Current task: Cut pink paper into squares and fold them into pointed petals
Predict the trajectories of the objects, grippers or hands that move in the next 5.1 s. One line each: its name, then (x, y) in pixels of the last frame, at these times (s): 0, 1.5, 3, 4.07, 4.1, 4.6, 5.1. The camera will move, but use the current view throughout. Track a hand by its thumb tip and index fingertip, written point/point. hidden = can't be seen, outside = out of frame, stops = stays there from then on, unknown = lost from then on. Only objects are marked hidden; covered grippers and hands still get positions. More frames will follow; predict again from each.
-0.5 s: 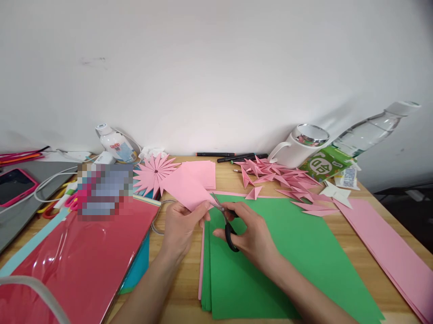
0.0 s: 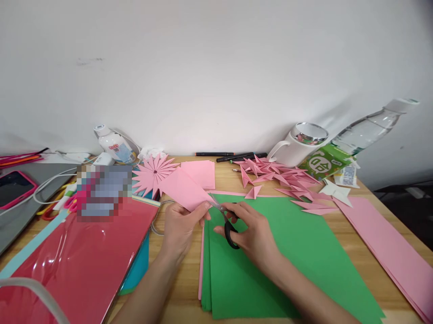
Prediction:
folded pink paper square: (187, 189) (187, 190) (189, 193) (192, 195) (192, 195) (193, 194) (218, 231)
black-handled scissors: (226, 221) (228, 218) (227, 217) (228, 218) (228, 218) (229, 220) (241, 210)
left hand: (211, 204)/(207, 212) (213, 202)/(210, 201) (213, 201)/(210, 201) (213, 202)/(213, 202) (213, 202)/(213, 202) (215, 201)/(213, 204) (214, 212)/(221, 202)
right hand: (218, 226)/(218, 208) (222, 220)/(219, 209) (222, 219)/(220, 207) (218, 224)/(222, 210) (218, 224)/(222, 210) (217, 224)/(222, 218) (230, 219)/(225, 208)

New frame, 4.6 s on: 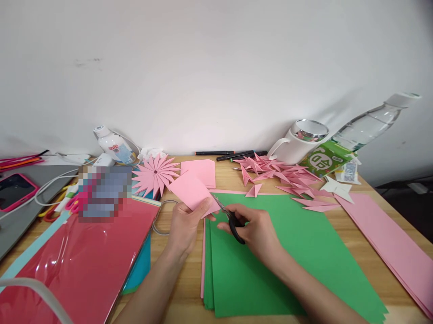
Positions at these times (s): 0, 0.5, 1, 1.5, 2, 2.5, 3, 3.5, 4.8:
folded pink paper square: (194, 193) (219, 230) (216, 217) (211, 212) (207, 209) (201, 204) (200, 200) (193, 196) (211, 207)
black-handled scissors: (230, 219) (242, 209) (243, 208) (240, 207) (240, 207) (243, 206) (249, 202) (233, 204) (256, 223)
left hand: (215, 200)/(214, 202) (214, 211)/(221, 201) (215, 200)/(216, 195) (211, 197)/(211, 195) (205, 193)/(206, 193) (200, 190)/(196, 186) (219, 203)/(215, 200) (210, 195)/(209, 196) (213, 206)/(213, 195)
right hand: (218, 222)/(223, 217) (231, 218)/(226, 207) (225, 219)/(229, 202) (223, 220)/(227, 204) (223, 219)/(228, 203) (225, 215)/(230, 200) (229, 207)/(232, 197) (236, 212)/(234, 195) (251, 212)/(250, 212)

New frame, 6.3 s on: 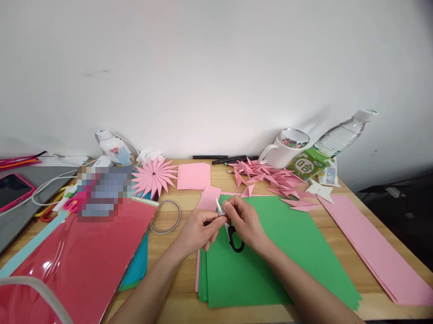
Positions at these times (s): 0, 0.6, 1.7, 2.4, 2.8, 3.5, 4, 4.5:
folded pink paper square: (209, 200) (209, 200) (209, 200) (209, 202) (210, 201) (218, 198) (217, 202) (222, 214)
black-handled scissors: (227, 226) (226, 226) (222, 218) (264, 232) (271, 231) (279, 230) stops
left hand: (228, 218)/(214, 238) (229, 220)/(216, 240) (223, 210)/(216, 228) (213, 210)/(206, 193) (211, 215)/(207, 190) (218, 206)/(205, 184) (213, 203)/(211, 191) (211, 211)/(223, 204)
right hand: (224, 202)/(228, 214) (233, 191)/(229, 211) (257, 180)/(257, 196) (242, 200)/(252, 212) (250, 203)/(252, 206) (229, 210)/(219, 190) (223, 206)/(222, 211) (231, 198)/(227, 195)

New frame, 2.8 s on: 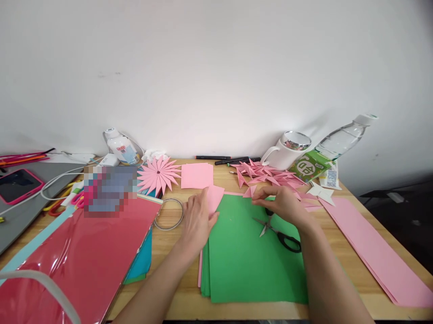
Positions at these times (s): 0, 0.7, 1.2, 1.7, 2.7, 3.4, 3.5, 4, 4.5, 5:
folded pink paper square: (213, 200) (222, 196) (221, 201) (226, 212) (223, 216) (223, 218) (224, 218) (224, 218) stops
left hand: (214, 213)/(211, 189) (222, 203)/(209, 183) (217, 200)/(215, 189) (215, 209)/(226, 202) (224, 207)/(223, 202) (226, 207)/(225, 199) (226, 207)/(224, 200) (225, 208)/(224, 201) (229, 214)/(226, 209) (230, 217)/(227, 210)
right hand: (252, 202)/(255, 205) (233, 207)/(223, 188) (226, 204)/(225, 209) (234, 197)/(230, 194) (228, 205)/(230, 196) (228, 205)/(231, 197) (228, 205)/(231, 197) (229, 204)/(233, 200) stops

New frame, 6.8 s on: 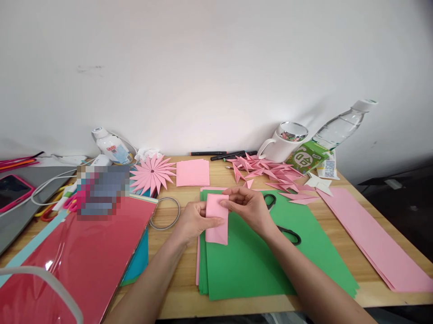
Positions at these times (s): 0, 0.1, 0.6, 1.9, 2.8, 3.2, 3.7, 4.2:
left hand: (227, 222)/(223, 213) (227, 221)/(223, 212) (227, 223)/(224, 212) (219, 207)/(216, 203) (212, 198)/(207, 200) (215, 201)/(213, 198) (212, 197)/(212, 203) (222, 209)/(221, 209)
right hand: (221, 203)/(223, 196) (221, 203)/(223, 197) (221, 201)/(224, 199) (220, 211)/(223, 206) (218, 213)/(223, 209) (219, 211)/(223, 209) (219, 212)/(223, 209) (221, 208)/(225, 205)

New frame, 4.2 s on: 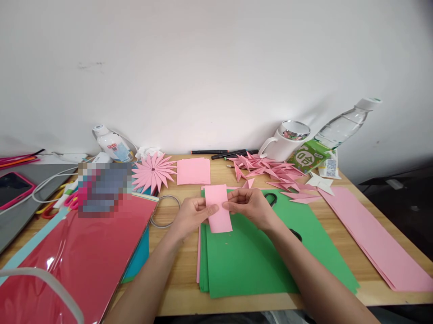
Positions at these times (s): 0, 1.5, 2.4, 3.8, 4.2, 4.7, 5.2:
folded pink paper square: (218, 209) (223, 198) (219, 201) (221, 214) (222, 213) (237, 191) (230, 199)
left hand: (223, 207)/(222, 207) (224, 204)/(224, 218) unknown
right hand: (222, 207)/(226, 203) (229, 199)/(232, 192) (225, 204)/(226, 195) (230, 194)/(230, 193) (227, 197)/(229, 201) (245, 178)/(246, 183) (241, 177)/(234, 187)

